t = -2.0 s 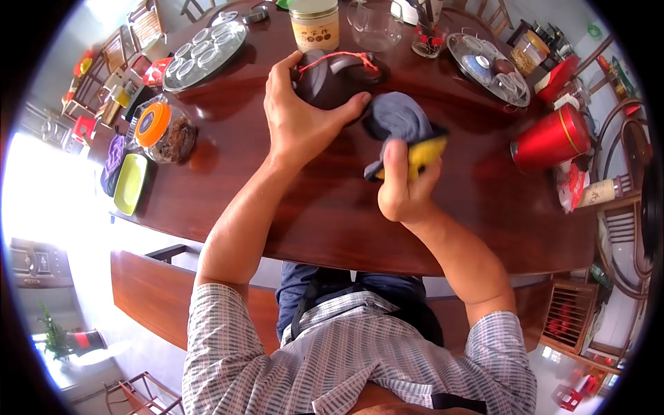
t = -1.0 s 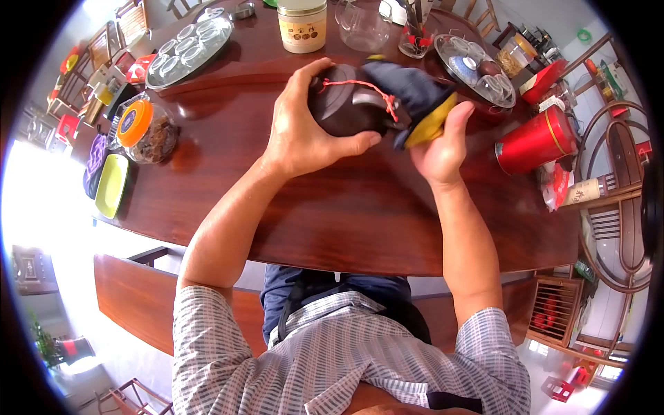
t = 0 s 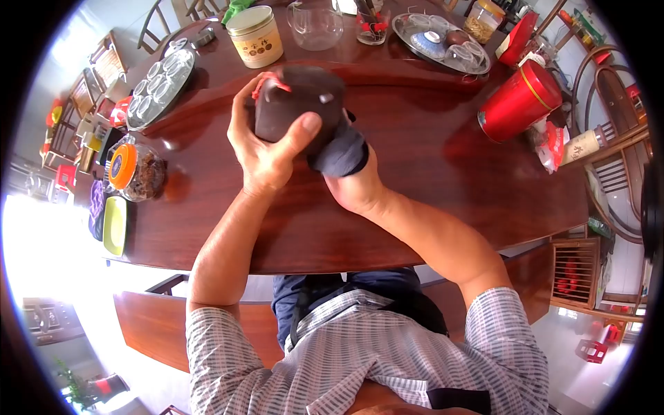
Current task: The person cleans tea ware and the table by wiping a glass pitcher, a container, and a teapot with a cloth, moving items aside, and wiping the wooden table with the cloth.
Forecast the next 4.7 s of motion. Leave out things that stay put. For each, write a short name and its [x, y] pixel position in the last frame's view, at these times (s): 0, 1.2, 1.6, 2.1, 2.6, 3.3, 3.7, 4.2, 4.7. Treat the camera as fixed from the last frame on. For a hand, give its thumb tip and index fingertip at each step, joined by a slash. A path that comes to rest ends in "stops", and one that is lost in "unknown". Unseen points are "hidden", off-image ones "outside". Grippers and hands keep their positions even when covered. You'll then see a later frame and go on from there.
dark brown clay teapot: [299, 106] [307, 108] [306, 137] [308, 128] [263, 103] [177, 88] [201, 49] [222, 49] [228, 49]
yellow and grey cloth: [339, 151] [339, 178] [376, 127] [360, 177] [393, 142] [510, 196] [491, 183] stops
left hand: [316, 118]/[267, 78] [322, 135]/[278, 77] [317, 162]/[297, 79] [324, 159]/[302, 82] [286, 112]/[245, 61] [196, 78]/[148, 93] [227, 47]/[175, 54] [240, 40]/[190, 48] [245, 43]/[198, 44]
right hand: [326, 124]/[309, 117] [368, 91]/[314, 83] [346, 132]/[322, 99] [346, 90]/[317, 102] [399, 87]/[384, 109] [485, 202]/[491, 176] [460, 202]/[465, 170] stops

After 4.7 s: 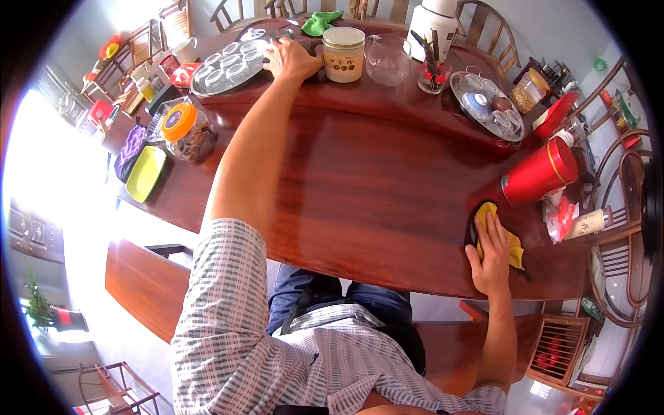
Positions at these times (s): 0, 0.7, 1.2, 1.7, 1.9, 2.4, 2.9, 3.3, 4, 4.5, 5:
dark brown clay teapot: [307, 56] [294, 62] stops
yellow and grey cloth: [496, 234] [458, 204] [337, 187] [345, 195] [338, 204] [338, 210] [334, 207] [334, 208] [334, 208] [330, 202] [330, 203]
clear jar with orange lid: [188, 131] [188, 131] [188, 131] [188, 131] [188, 131] [188, 131] [184, 129] [174, 132] [129, 111] [147, 105] [157, 110]
left hand: [324, 56]/[281, 42] [376, 189]/[365, 145] [324, 206]/[322, 181] [361, 216]/[351, 179] [346, 224]/[340, 176] [346, 218]/[341, 172] [207, 132]/[155, 128] [180, 129]/[175, 124] [140, 107]/[130, 114] [168, 102]/[142, 113] [171, 106]/[139, 121]
right hand: [470, 246]/[480, 220] [437, 227]/[456, 193] [381, 211]/[378, 184] [385, 222]/[380, 223] [368, 249]/[364, 241] [371, 221]/[377, 210] [360, 220]/[366, 208] [362, 220]/[367, 209] [361, 219]/[364, 206] [363, 214]/[363, 204] [362, 212]/[362, 203]

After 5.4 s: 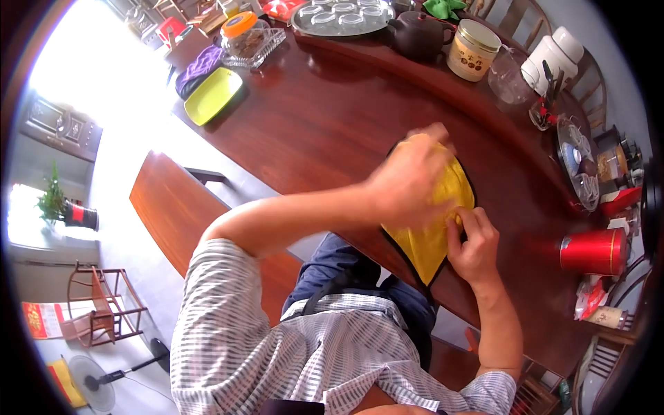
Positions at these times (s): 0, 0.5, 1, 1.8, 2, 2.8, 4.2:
yellow and grey cloth: [430, 213] [323, 96] [325, 72] [492, 182] [517, 227] [322, 157] [329, 161]
left hand: [452, 199]/[451, 153] [354, 97]/[317, 62] [359, 68]/[317, 45] [511, 206]/[520, 169] [522, 257]/[540, 242] [342, 166]/[330, 121] [350, 169]/[335, 124]
right hand: [454, 220]/[457, 211] [460, 223]/[467, 212] [489, 210]/[494, 210] [552, 200]/[552, 200] [569, 209]/[567, 208] [560, 226]/[561, 218] [527, 266]/[533, 255]

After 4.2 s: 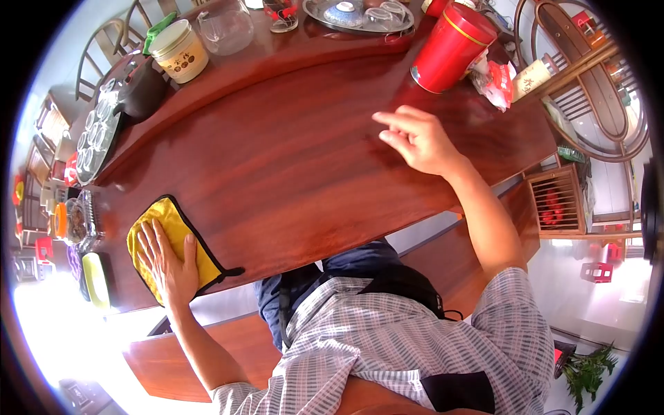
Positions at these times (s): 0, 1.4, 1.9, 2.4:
yellow and grey cloth: [172, 249] [390, 87] [383, 175] [467, 155]
left hand: [186, 238]/[151, 223] [430, 100]/[412, 55] [416, 210]/[418, 146] [492, 192]/[496, 141]
right hand: [384, 136]/[380, 123] [466, 130]/[473, 135] [515, 137]/[511, 144] [531, 129]/[531, 136]

